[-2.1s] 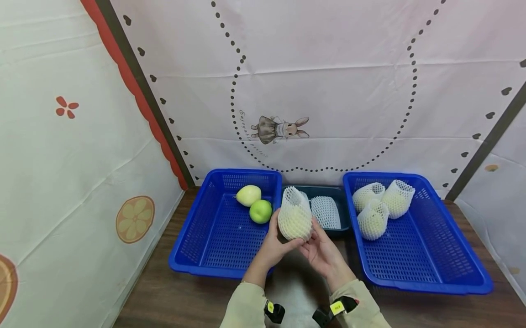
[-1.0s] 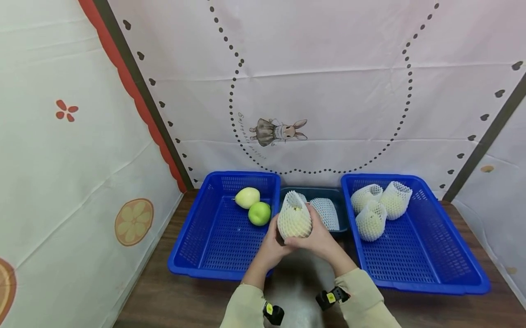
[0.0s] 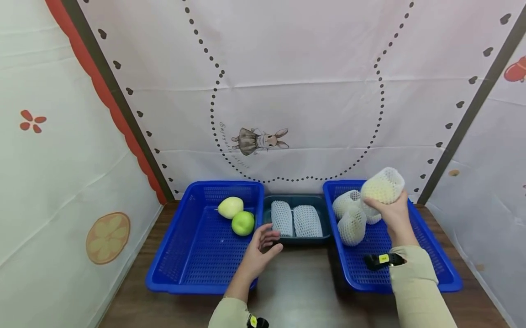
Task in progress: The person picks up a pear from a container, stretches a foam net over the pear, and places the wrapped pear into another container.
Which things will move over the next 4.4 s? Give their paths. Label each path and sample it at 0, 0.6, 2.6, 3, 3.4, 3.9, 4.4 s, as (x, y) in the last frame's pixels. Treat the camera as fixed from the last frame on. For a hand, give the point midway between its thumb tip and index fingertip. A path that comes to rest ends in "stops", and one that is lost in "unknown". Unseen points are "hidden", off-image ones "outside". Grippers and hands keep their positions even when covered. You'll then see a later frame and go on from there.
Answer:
yellow pear in white foam net: (382, 188) (387, 215) (379, 229) stops
left hand: (267, 232) (266, 232) (266, 234) (266, 235) (244, 207) (208, 210) (216, 208)
right hand: (370, 191) (376, 217) unknown

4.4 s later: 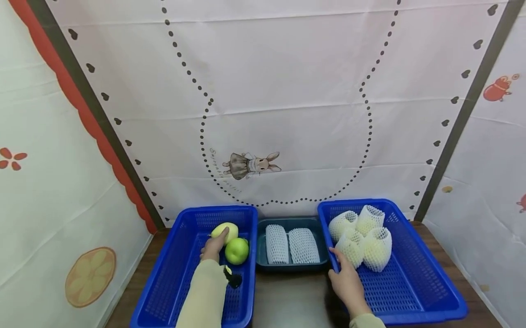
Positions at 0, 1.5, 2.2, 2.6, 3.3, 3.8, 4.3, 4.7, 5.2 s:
yellow pear: (225, 232) (240, 244) (268, 256) (282, 260) (292, 276) (295, 286) (297, 289) (294, 294) (294, 294)
left hand: (209, 232) (228, 235) (258, 248) (272, 253) (280, 270) (284, 282) (287, 287) (279, 262) (244, 274)

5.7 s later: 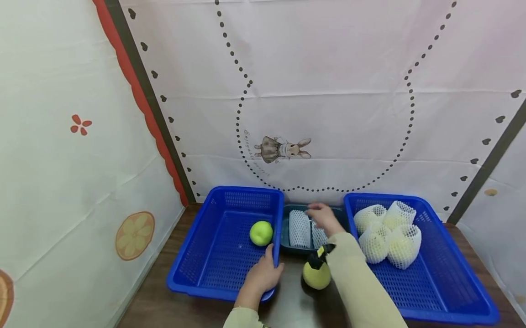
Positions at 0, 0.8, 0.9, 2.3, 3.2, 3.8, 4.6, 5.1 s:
yellow pear: (316, 275) (316, 275) (316, 275) (316, 275) (316, 274) (303, 267) (300, 261) (298, 247)
white foam net sleeve: (299, 229) (293, 230) (293, 230) (300, 236) (270, 233) (279, 234) (295, 242) (296, 240)
left hand: (266, 252) (266, 254) (266, 254) (276, 233) (262, 227) (268, 230) (285, 240) (285, 241)
right hand: (295, 214) (296, 226) (293, 227) (301, 228) (304, 270) (294, 256) (294, 245) (298, 244)

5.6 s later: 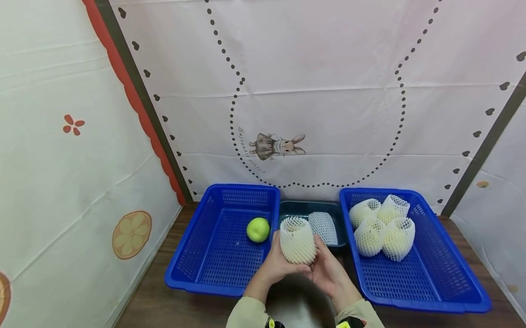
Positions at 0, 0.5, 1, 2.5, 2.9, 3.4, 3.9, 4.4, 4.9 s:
yellow pear: (298, 247) (300, 242) (297, 239) (390, 269) (378, 270) (375, 265) (381, 262) stops
white foam net sleeve: (298, 241) (300, 236) (297, 234) (389, 264) (378, 266) (375, 261) (380, 259) stops
left hand: (288, 243) (285, 240) (284, 238) (280, 236) (279, 236) (280, 237) (280, 238) (263, 254) (248, 214)
right hand: (297, 237) (301, 234) (300, 239) (375, 250) (367, 258) (367, 255) (375, 212) (340, 247) (340, 249)

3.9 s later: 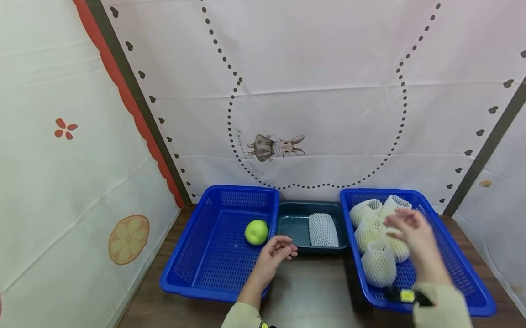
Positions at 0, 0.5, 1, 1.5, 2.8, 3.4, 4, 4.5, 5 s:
green pear: (256, 232) (256, 232) (256, 232) (254, 233) (289, 226) (311, 246) (318, 269) (320, 274) (315, 274)
left hand: (280, 241) (263, 258) (247, 217) (249, 226) (279, 222) (301, 241) (310, 266) (311, 273) (282, 257)
right hand: (376, 214) (341, 249) stops

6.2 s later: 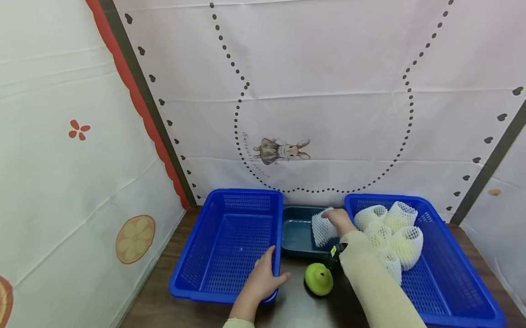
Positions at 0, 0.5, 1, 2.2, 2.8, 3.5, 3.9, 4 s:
green pear: (319, 279) (319, 279) (319, 279) (315, 274) (305, 269) (301, 258) (299, 252) (299, 250)
white foam net sleeve: (324, 227) (287, 236) (298, 242) (285, 241) (288, 242) (299, 246) stops
left hand: (270, 255) (274, 231) (272, 238) (272, 232) (276, 235) (287, 245) stops
right hand: (315, 214) (286, 230) (310, 232) (304, 273) (295, 260) (304, 248) (299, 248) (300, 250)

